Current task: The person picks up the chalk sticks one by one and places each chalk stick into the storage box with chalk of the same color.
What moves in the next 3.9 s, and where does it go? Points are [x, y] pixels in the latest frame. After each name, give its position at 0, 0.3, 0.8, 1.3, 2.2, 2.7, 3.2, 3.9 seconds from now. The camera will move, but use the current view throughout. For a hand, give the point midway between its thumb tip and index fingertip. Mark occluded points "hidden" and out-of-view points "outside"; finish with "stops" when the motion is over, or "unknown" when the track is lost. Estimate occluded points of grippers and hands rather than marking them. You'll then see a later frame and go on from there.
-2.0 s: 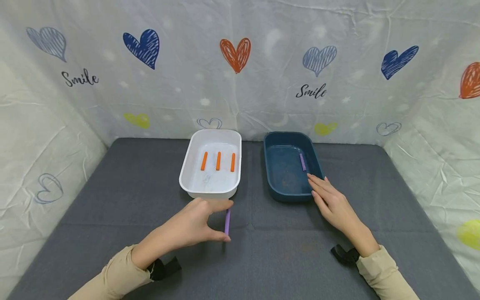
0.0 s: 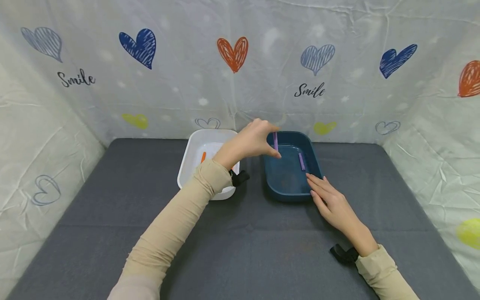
purple chalk stick: [276, 142] [281, 143] [288, 150] [289, 156] hidden hidden [288, 162] [288, 162]
left hand: [266, 144] [271, 145] [277, 151] [278, 157] [277, 167] [278, 162] [280, 153] [280, 153]

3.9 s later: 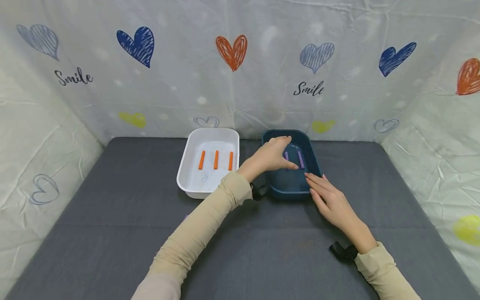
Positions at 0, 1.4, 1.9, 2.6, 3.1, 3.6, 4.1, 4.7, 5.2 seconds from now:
left hand: [279, 151] [241, 197] [213, 221] [174, 234] [172, 231] [171, 229] [171, 227] [175, 225] [179, 223]

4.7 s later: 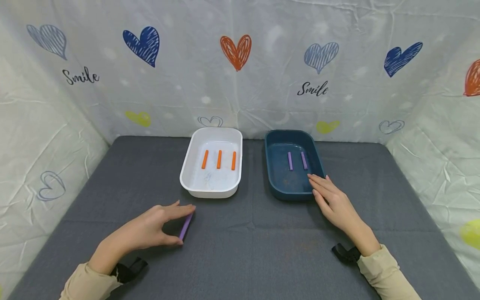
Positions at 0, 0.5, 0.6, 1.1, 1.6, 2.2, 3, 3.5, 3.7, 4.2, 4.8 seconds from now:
purple chalk stick: [186, 227] [190, 224] [191, 223] [199, 213] [206, 208] [218, 202] [234, 188] [245, 177] [249, 174] [256, 167] [265, 159]
left hand: [178, 223] [182, 221] [183, 220] [188, 211] [195, 206] [207, 201] [223, 186] [233, 176] [236, 174] [243, 167] [252, 159]

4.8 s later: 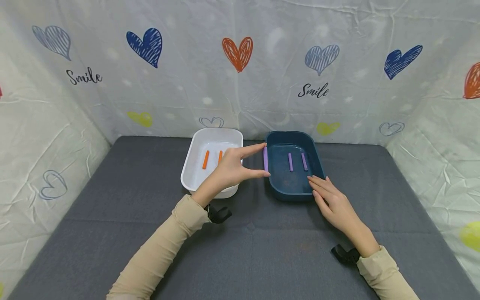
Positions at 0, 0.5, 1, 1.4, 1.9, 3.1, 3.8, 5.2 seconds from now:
purple chalk stick: [265, 159] [272, 156] [282, 154] [285, 155] [282, 152] hidden hidden hidden
left hand: [253, 160] [260, 156] [269, 154] [272, 152] [271, 149] [267, 154] [267, 159] [265, 165]

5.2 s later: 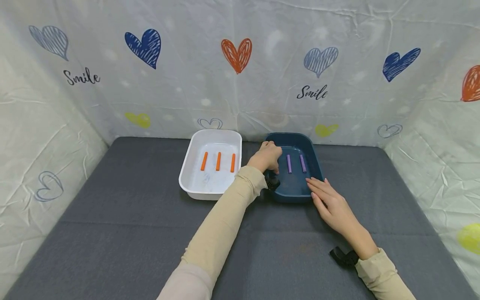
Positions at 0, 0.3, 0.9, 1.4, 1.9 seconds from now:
left hand: [264, 166] [264, 166] [267, 161] [273, 152] [270, 143]

